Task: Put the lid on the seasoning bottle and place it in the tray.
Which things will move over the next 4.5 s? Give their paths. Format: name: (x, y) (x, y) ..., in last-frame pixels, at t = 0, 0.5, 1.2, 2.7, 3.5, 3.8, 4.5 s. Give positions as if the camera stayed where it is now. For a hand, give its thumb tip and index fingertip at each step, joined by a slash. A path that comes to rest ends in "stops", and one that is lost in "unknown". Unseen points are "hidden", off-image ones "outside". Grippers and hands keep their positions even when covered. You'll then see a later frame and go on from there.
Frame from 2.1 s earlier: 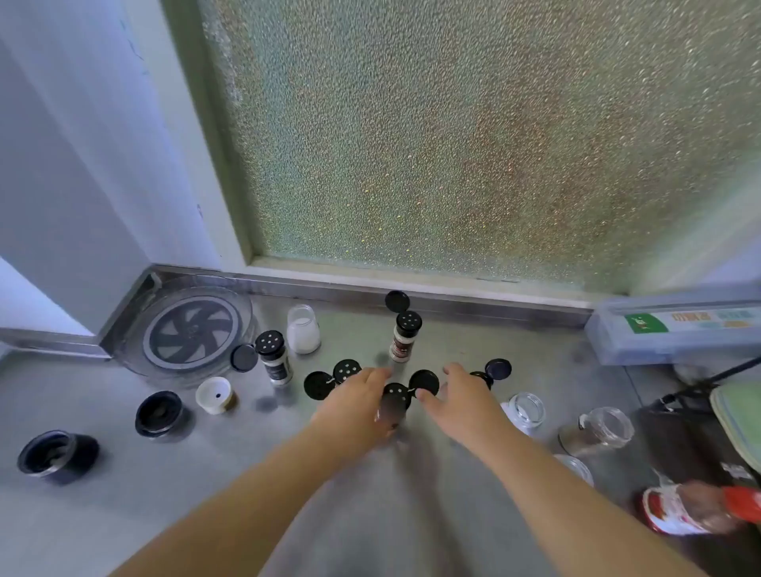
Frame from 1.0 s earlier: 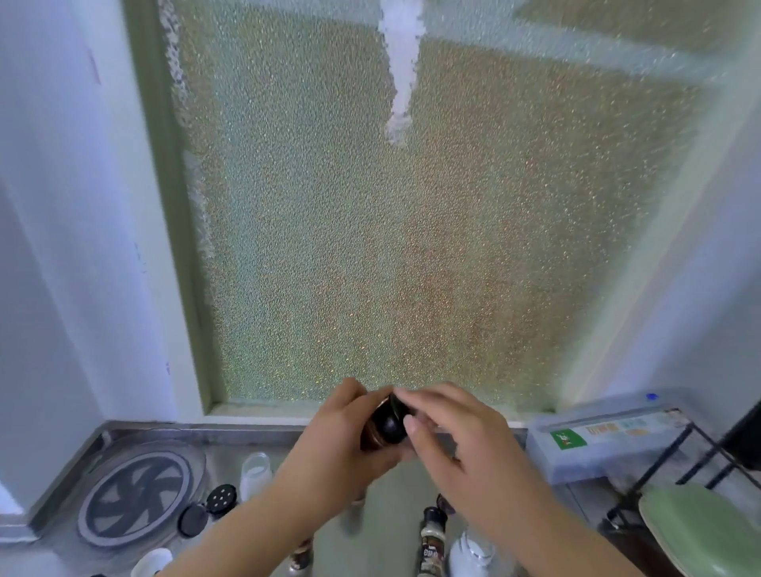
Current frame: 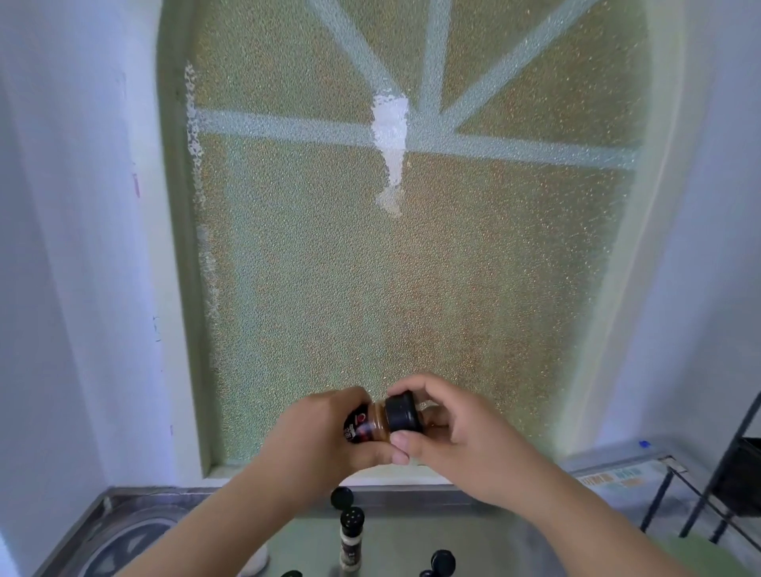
black-capped bottle of orange spice: (383, 418) (387, 428) (356, 437) (63, 528) (106, 576) stops
left hand: (412, 469)/(364, 425) (395, 461)/(397, 406) (369, 470)/(368, 435) (76, 529)/(63, 509) outside/(116, 538) (192, 518)/(202, 485) (302, 526)/(305, 508)
right hand: (389, 437)/(383, 396) (398, 408)/(399, 433) (371, 453)/(358, 408) (86, 520)/(116, 459) (184, 540)/(190, 515) (243, 527)/(248, 499) (340, 534)/(350, 519)

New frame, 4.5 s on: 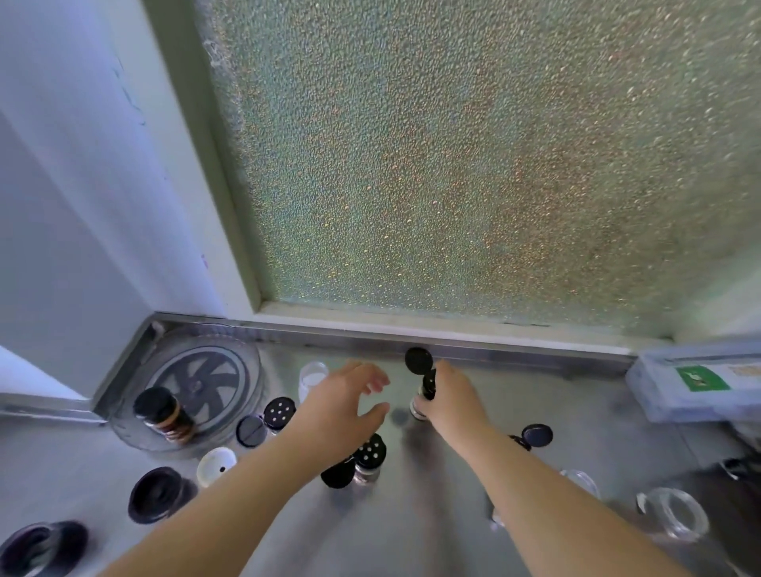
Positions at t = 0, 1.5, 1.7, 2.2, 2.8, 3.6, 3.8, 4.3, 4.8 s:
black-capped bottle of pale spice: (424, 395) (396, 310) (418, 335) (409, 403) (389, 414) (255, 425) (169, 432) (143, 398) (160, 413)
left hand: (387, 399)/(389, 379) (424, 324)/(436, 293) (434, 346)/(445, 288) (422, 433)/(405, 353) (411, 426)/(410, 343) (326, 422)/(330, 334) (268, 432)/(275, 344) (86, 451)/(82, 401) (99, 430)/(106, 388)
right hand: (420, 396)/(431, 380) (469, 308)/(429, 252) (481, 332)/(439, 214) (429, 360)/(441, 360) (477, 361)/(421, 360) (317, 398)/(305, 329) (242, 399)/(241, 339) (178, 393)/(165, 358) (182, 414)/(181, 378)

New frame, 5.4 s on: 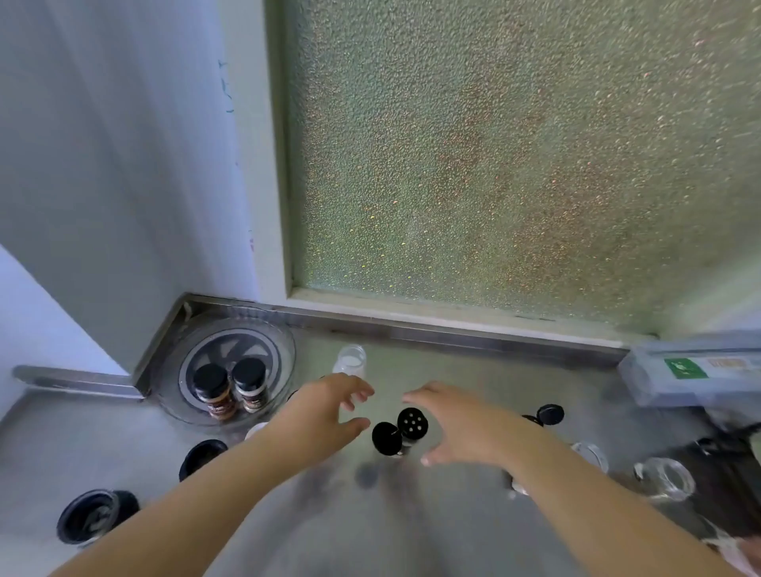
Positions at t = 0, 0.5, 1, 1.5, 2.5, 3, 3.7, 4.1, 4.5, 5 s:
black-capped bottle of brown spice: (409, 429) (406, 420) (452, 307) (505, 343) (485, 276) (487, 295) (464, 307) (362, 310) (293, 335) (277, 356)
left hand: (369, 413)/(376, 388) (366, 431)/(369, 409) (483, 334)/(475, 254) (561, 360)/(553, 261) (528, 316)/(513, 262) (561, 348)/(513, 269) (511, 351)/(494, 292) (401, 351)/(395, 310) (237, 359)/(232, 311) (217, 366)/(225, 333)
right hand: (419, 456)/(400, 392) (406, 424)/(401, 402) (463, 313)/(468, 240) (597, 339)/(549, 211) (558, 292)/(525, 219) (567, 316)/(522, 233) (534, 327)/(492, 254) (387, 316)/(369, 267) (286, 336)/(276, 292) (270, 359)/(255, 331)

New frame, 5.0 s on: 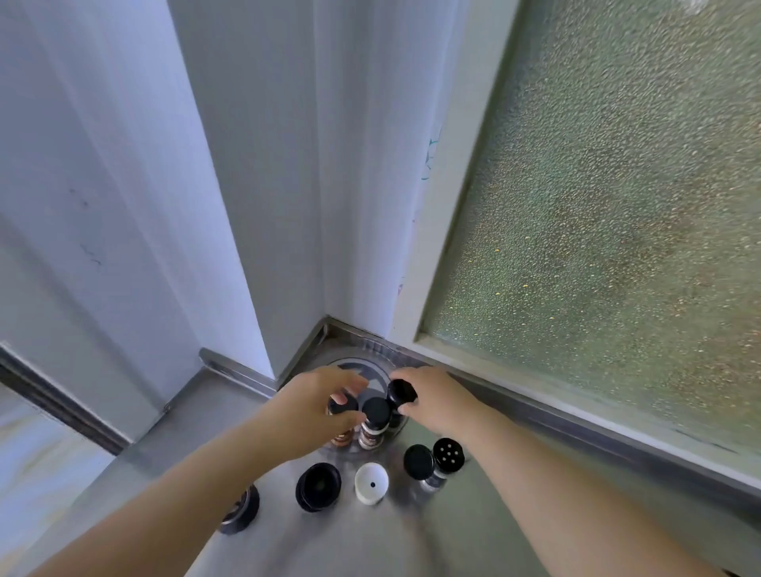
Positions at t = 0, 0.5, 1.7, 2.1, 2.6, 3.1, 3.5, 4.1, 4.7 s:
black-capped spice bottle with dark label: (442, 463) (442, 463) outside outside outside outside outside outside (473, 473)
left hand: (366, 407)/(376, 377) (394, 418)/(401, 382) outside outside outside outside outside outside (479, 474)/(501, 431)
right hand: (398, 406)/(388, 373) (436, 445)/(425, 407) outside outside outside outside outside outside (460, 472)/(460, 388)

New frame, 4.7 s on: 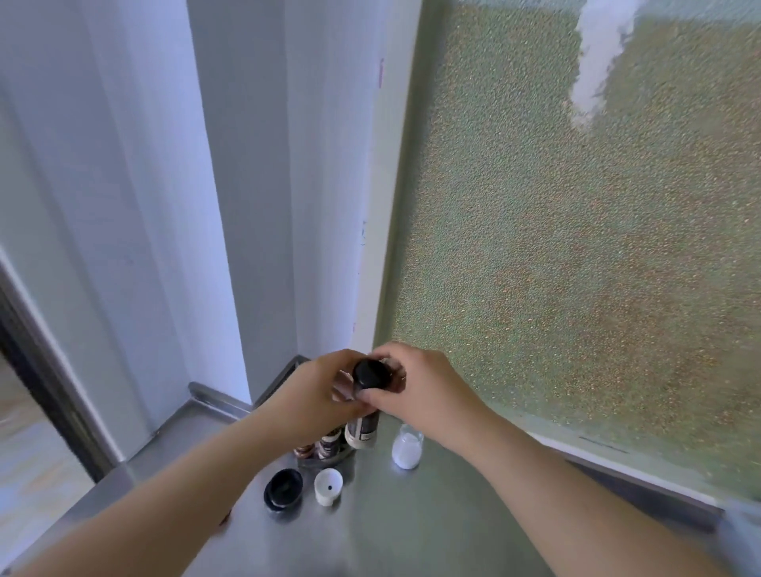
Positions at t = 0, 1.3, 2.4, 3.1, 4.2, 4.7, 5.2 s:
black-capped spice bottle with dark label: (366, 400) hidden hidden (291, 414) stops
black-capped bottle of beige spice: hidden hidden outside (584, 447) (510, 388) (500, 372) (463, 372)
left hand: (372, 404)/(379, 371) (321, 400)/(339, 376) outside (614, 487)/(620, 438) (509, 412)/(526, 369) (507, 399)/(525, 360) (469, 398)/(480, 362)
right hand: (356, 395)/(361, 353) (371, 423)/(368, 407) outside (649, 426)/(617, 415) (557, 349)/(533, 396) (538, 391)/(514, 329) (482, 381)/(474, 339)

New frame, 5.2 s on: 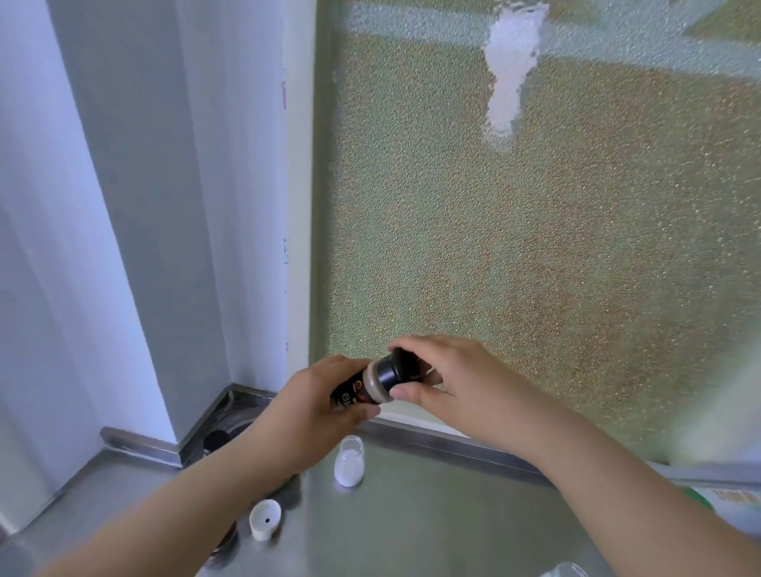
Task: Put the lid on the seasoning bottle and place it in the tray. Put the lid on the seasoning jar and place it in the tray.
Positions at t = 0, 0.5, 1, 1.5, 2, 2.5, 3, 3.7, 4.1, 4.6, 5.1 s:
black-capped bottle of orange spice: (244, 471) (244, 471) (227, 453) (212, 437) (208, 423) stops
black-capped bottle of pale spice: (269, 460) (269, 460) (270, 465) (229, 469) (207, 457) stops
black-capped bottle of brown spice: (289, 442) (289, 442) (288, 438) (252, 466) (226, 467) stops
black-capped spice bottle with dark label: (215, 443) (216, 445) (217, 447) (205, 423) (218, 403) stops
black-capped bottle of beige spice: (375, 381) (313, 412) (312, 403) (293, 416) (268, 459) (254, 463) stops
round clear rotating tray: (250, 446) (250, 446) (258, 454) stops
open glass jar of white seasoning: (566, 571) hidden hidden hidden hidden hidden hidden outside outside (382, 551) (173, 576)
left hand: (379, 406)/(388, 369) (259, 431)/(263, 397) (255, 479)/(274, 440) (193, 501)/(222, 464) (193, 460)/(213, 432) (205, 446)/(223, 435) (406, 495)/(423, 479) outside/(572, 553) outside/(568, 569) outside/(389, 528) outside/(192, 541)
right hand: (385, 387)/(379, 347) (307, 410)/(305, 379) (301, 401)/(305, 372) (284, 415)/(285, 388) (265, 453)/(255, 426) (261, 456)/(255, 415) (470, 508)/(473, 472) outside outside/(622, 572) (425, 540)/(415, 507) (265, 547)/(254, 519)

